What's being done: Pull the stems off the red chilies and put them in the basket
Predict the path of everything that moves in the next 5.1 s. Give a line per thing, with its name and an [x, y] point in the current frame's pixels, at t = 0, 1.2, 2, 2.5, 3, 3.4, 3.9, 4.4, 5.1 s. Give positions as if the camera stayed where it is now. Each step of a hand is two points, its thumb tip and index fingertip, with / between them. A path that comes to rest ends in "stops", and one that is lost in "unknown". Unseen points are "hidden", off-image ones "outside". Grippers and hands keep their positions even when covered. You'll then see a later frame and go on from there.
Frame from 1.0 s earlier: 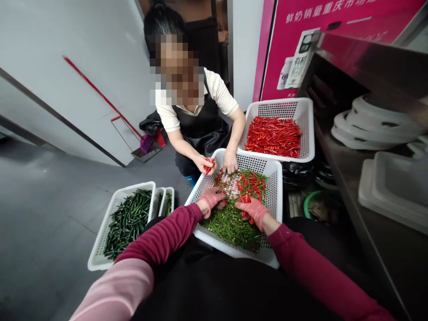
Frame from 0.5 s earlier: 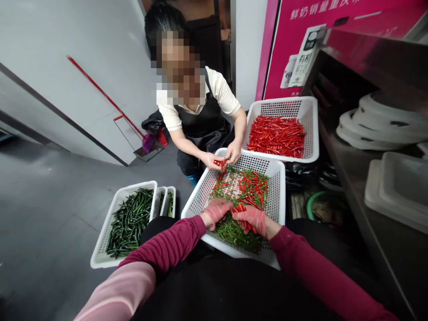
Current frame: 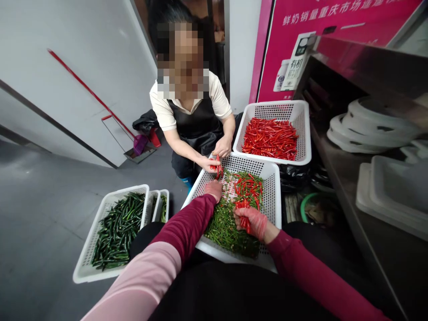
bunch of red chilies: [244, 215] [245, 214] [242, 211] [249, 212] [281, 196] [269, 200] [244, 209] [242, 215] [266, 212]
left hand: [222, 189]/[223, 187] [221, 196]/[219, 196] [227, 219]/[223, 222] [218, 193]/[212, 196] [235, 203]/[233, 201] [238, 209]/[238, 206] [235, 206]/[236, 204] [239, 221]/[239, 213] [228, 201]/[226, 217]
right hand: [236, 212]/[236, 212] [238, 205]/[238, 204] [232, 208]/[236, 207] [241, 201]/[245, 203] [275, 186]/[277, 187] [262, 192]/[265, 192] [234, 212]/[237, 207] [230, 219]/[234, 217] [256, 213]/[255, 215]

